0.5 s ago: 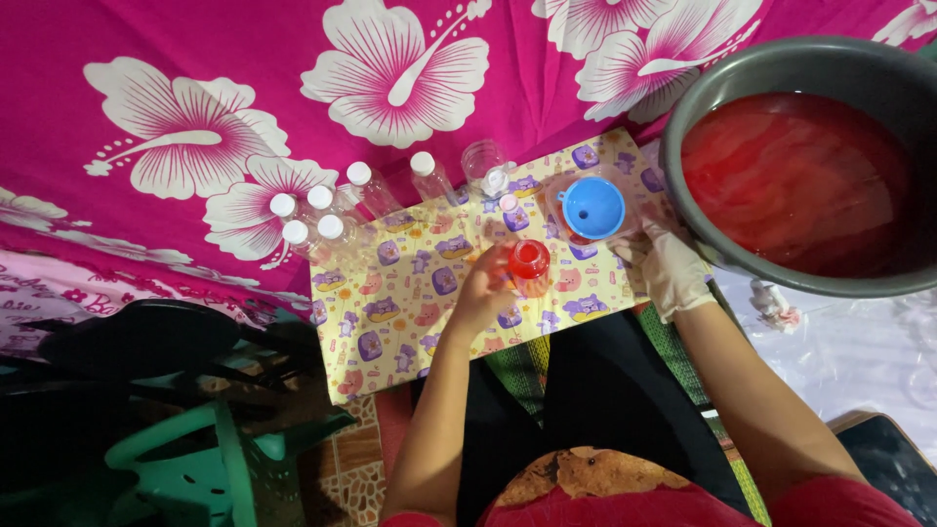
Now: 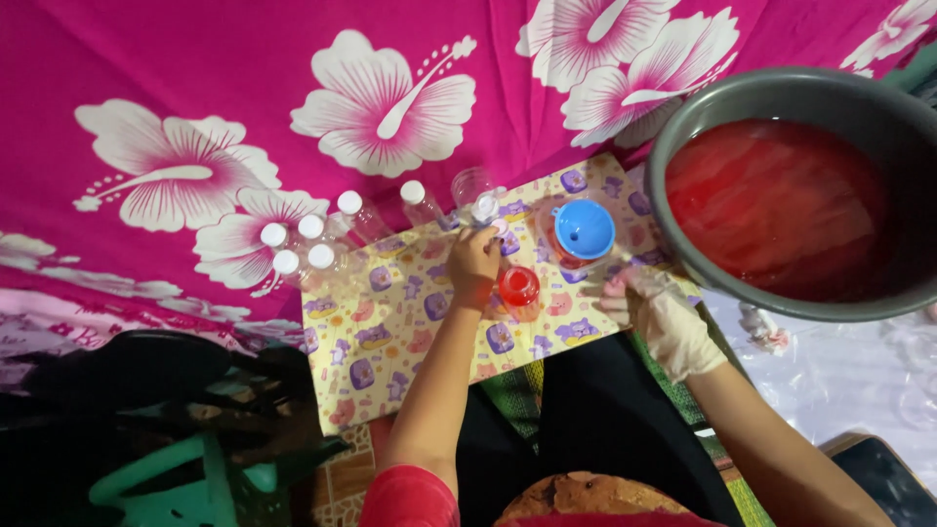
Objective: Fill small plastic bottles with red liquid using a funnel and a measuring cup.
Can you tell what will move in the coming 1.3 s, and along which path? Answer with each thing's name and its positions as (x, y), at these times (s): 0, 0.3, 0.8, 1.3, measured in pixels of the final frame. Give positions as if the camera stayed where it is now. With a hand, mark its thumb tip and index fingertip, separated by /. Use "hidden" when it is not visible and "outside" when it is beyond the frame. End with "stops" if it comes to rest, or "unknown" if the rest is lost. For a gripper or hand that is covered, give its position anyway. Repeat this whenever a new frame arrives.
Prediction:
small white bottle cap: (498, 227) (495, 235) (493, 247) (523, 255)
left hand: (496, 243)/(497, 231) (497, 251)/(500, 245) (487, 264)/(492, 262) (521, 264)/(532, 273)
right hand: (623, 270)/(620, 277) (626, 287)/(617, 297) (567, 239)/(556, 240) (531, 256)/(532, 239)

